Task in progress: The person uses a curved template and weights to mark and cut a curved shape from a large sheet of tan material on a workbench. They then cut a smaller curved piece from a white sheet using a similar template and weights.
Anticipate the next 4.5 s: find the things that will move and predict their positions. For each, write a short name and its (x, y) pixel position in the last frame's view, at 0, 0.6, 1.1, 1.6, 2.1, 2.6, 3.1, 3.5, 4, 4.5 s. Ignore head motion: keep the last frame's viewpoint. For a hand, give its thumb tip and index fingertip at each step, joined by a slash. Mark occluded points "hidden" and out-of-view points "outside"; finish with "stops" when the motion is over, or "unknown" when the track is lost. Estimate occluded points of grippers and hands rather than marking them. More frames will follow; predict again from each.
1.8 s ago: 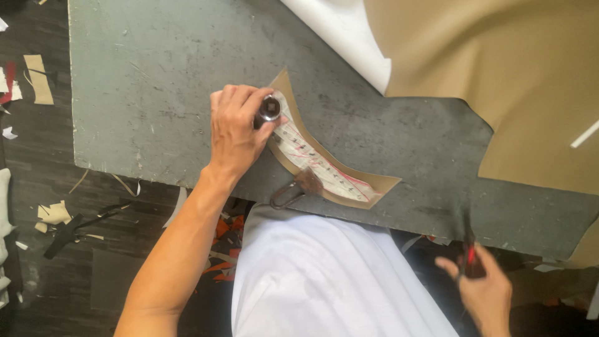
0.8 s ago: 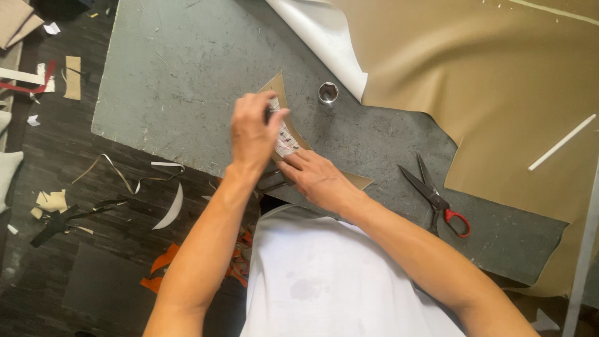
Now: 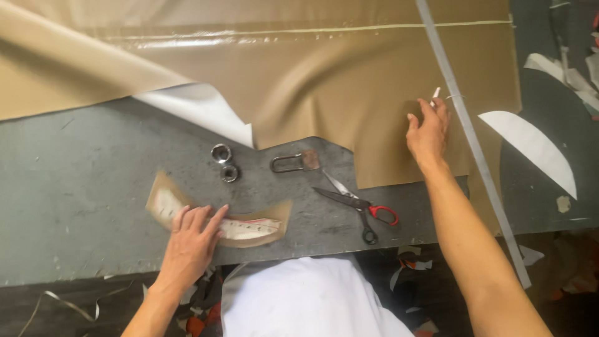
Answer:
curved newspaper template: (213, 225) (163, 196) (70, 182) (111, 171) (109, 167) (109, 167) (109, 167) (109, 167) (109, 167) (167, 149)
curved tan piece with white backing: (219, 225) (208, 182) (174, 190) (254, 182) (256, 187) (268, 190) (269, 191) (273, 189) (268, 187) (245, 172)
white marking pen: (434, 98) (409, 122) (227, 215) (300, 215) (264, 214) (230, 220) (238, 216) (242, 229) (270, 216) (385, 264)
left hand: (222, 231)/(224, 206) (164, 196)/(182, 196) (69, 185)/(102, 188) (136, 180)/(142, 174) (232, 201)/(231, 183) (226, 209)/(244, 182) (223, 211)/(244, 183) (222, 212)/(243, 184) (222, 214)/(238, 183) (165, 168)/(154, 141)
right hand: (411, 117)/(419, 102) (406, 133)/(407, 114) (241, 207)/(233, 199) (313, 207)/(305, 197) (277, 200)/(271, 186) (242, 204)/(239, 195) (250, 201)/(246, 191) (253, 212)/(249, 206) (281, 198)/(280, 192) (371, 231)/(370, 223)

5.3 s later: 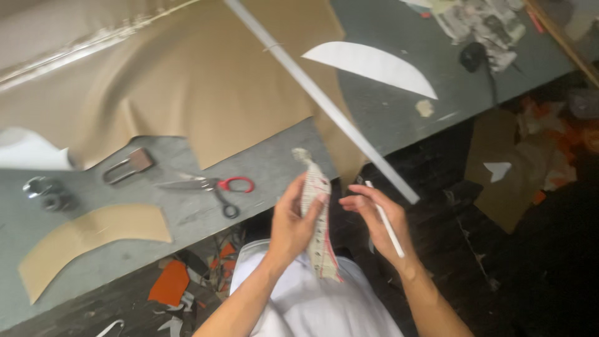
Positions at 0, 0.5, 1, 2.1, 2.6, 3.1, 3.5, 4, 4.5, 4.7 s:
curved newspaper template: (317, 211) (451, 124) outside outside hidden hidden hidden hidden hidden hidden
curved tan piece with white backing: (91, 230) (91, 230) (91, 230) (91, 230) (91, 230) (91, 230) (61, 222) (15, 233) (32, 261) (16, 268)
white marking pen: (385, 219) (526, 115) hidden outside (383, 119) (270, 155) (186, 183) (121, 229) (118, 240) (104, 236)
left hand: (323, 197)/(313, 173) (429, 153)/(427, 127) (395, 131)/(391, 119) (402, 192)/(398, 188) (307, 280)/(300, 273) (193, 256)/(189, 249) (72, 223)/(44, 212) (45, 242)/(56, 237) (80, 270)/(73, 263) (78, 290)/(38, 265)
right hand: (359, 199)/(352, 189) (498, 88)/(496, 85) outside outside (358, 124)/(349, 120) (247, 162)/(241, 160) (168, 192)/(160, 191) (103, 243)/(93, 231) (105, 256)/(95, 241) (91, 256)/(89, 242)

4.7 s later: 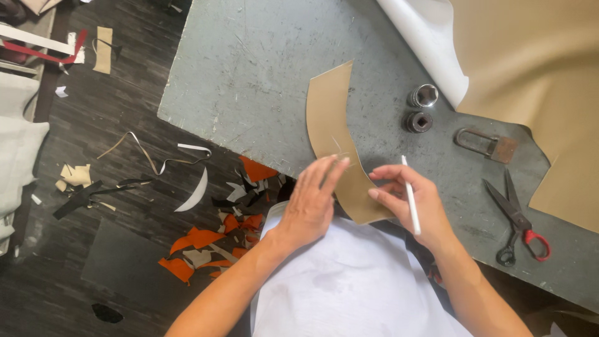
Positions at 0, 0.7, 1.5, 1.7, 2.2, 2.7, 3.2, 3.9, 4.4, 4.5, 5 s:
curved tan piece with white backing: (335, 150) (336, 148) (339, 138) (339, 137) (338, 142) (335, 141) (335, 142) (337, 143) (337, 141) (338, 140) (330, 136)
white marking pen: (410, 195) (367, 204) (358, 192) (359, 192) (366, 207) (365, 207) (365, 207) (365, 206) (366, 205) (368, 202) (450, 150)
left hand: (326, 198)/(344, 160) (335, 162)/(328, 151) (326, 136)/(320, 116) (326, 135)/(320, 115) (324, 133)/(319, 114) (322, 132)/(318, 113) (321, 132)/(317, 116) (323, 143)/(337, 128) (330, 146)/(345, 129) (335, 148)/(345, 130) (343, 157)/(345, 144)
right hand: (374, 192)/(376, 175) (342, 192)/(339, 167) (337, 186)/(341, 157) (337, 187)/(341, 158) (348, 205)/(349, 174) (349, 203)/(350, 174) (348, 204)/(348, 175) (350, 202)/(349, 176) (349, 201)/(349, 175) (353, 199)/(353, 173) (451, 156)/(445, 144)

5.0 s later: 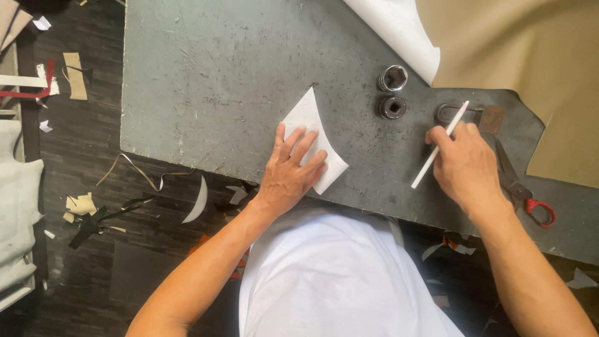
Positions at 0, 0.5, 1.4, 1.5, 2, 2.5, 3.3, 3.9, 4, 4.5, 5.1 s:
red and black handled scissors: (519, 192) (511, 186) (507, 225) (509, 215) (351, 214) (342, 221) (346, 220) (347, 220) (346, 221) (359, 229) (360, 213)
curved tan piece with white backing: (314, 140) (312, 139) (309, 136) (307, 136) (300, 141) (290, 143) (294, 143) (293, 142) (293, 141) (300, 139) (299, 135)
white marking pen: (440, 144) (373, 133) stops
left hand: (325, 167)/(325, 154) (320, 169)/(326, 156) (334, 176)/(325, 154) (334, 176)/(324, 154) (329, 170)/(318, 156) (321, 169)/(308, 156) (322, 170)/(311, 157) (323, 170)/(311, 157) (322, 170)/(311, 157) (317, 188)/(315, 154) (317, 187)/(316, 151)
right hand: (441, 151)/(432, 139) (487, 176)/(490, 158) (488, 253)/(517, 225) (480, 253)/(508, 225) (339, 257)/(351, 240) (325, 253)/(335, 246) (331, 259)/(345, 248) (330, 255)/(349, 248) (330, 256)/(344, 247) (364, 266)/(376, 242) (363, 249)/(377, 221)

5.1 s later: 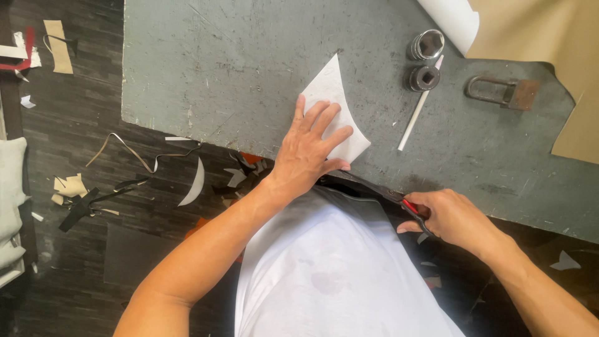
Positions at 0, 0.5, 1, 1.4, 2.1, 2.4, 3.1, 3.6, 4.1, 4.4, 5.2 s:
red and black handled scissors: (393, 196) (398, 202) (392, 196) (392, 191) (539, 240) outside outside outside stops
curved tan piece with white backing: (334, 112) (329, 116) (329, 116) (327, 116) (310, 136) (310, 136) (310, 136) (310, 136) (310, 136) (310, 136) (346, 105)
left hand: (348, 169)/(350, 129) (344, 170)/(348, 132) (344, 173)/(349, 135) (343, 172)/(348, 134) (371, 135)/(370, 116) (388, 135)/(392, 115) (461, 179)/(459, 164) (507, 190)/(511, 176) (496, 190)/(496, 174) (421, 169)/(417, 155) (330, 117)/(327, 91)
right hand: (395, 233)/(406, 204) (410, 242)/(417, 217) (415, 233)/(413, 212) (412, 229)/(417, 206) (493, 264)/(516, 241) (577, 281)/outside outside outside outside outside outside

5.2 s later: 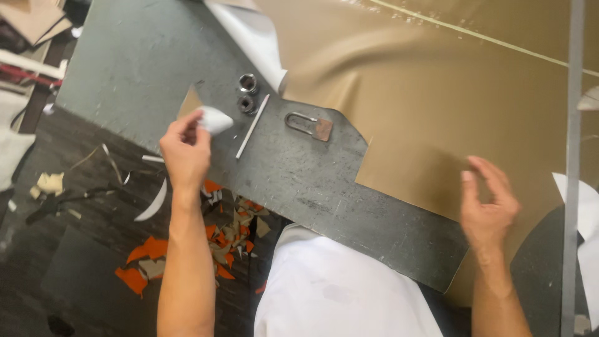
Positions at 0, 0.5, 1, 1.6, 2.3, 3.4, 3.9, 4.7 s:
curved tan piece with white backing: (206, 114) (468, 197) (436, 152) (442, 150) (447, 148) (441, 147) (439, 145) (436, 145)
long metal ruler: (573, 131) (573, 131) (573, 131) (573, 131) (573, 131) (573, 131) (581, 162) (565, 160)
left hand: (205, 127)/(202, 110) (475, 170)/(481, 154) (404, 124)/(401, 116) (372, 124)/(379, 113) (364, 159)/(361, 151) (359, 157)/(357, 150) (352, 155)/(356, 148) (359, 159)/(357, 146)
right hand: (465, 176)/(470, 159) (489, 170)/(486, 160) (482, 157)/(486, 147) (485, 169)/(492, 157) (503, 163)/(511, 153) (461, 208)/(475, 184) (546, 197)/(560, 179) (478, 195)/(486, 175)

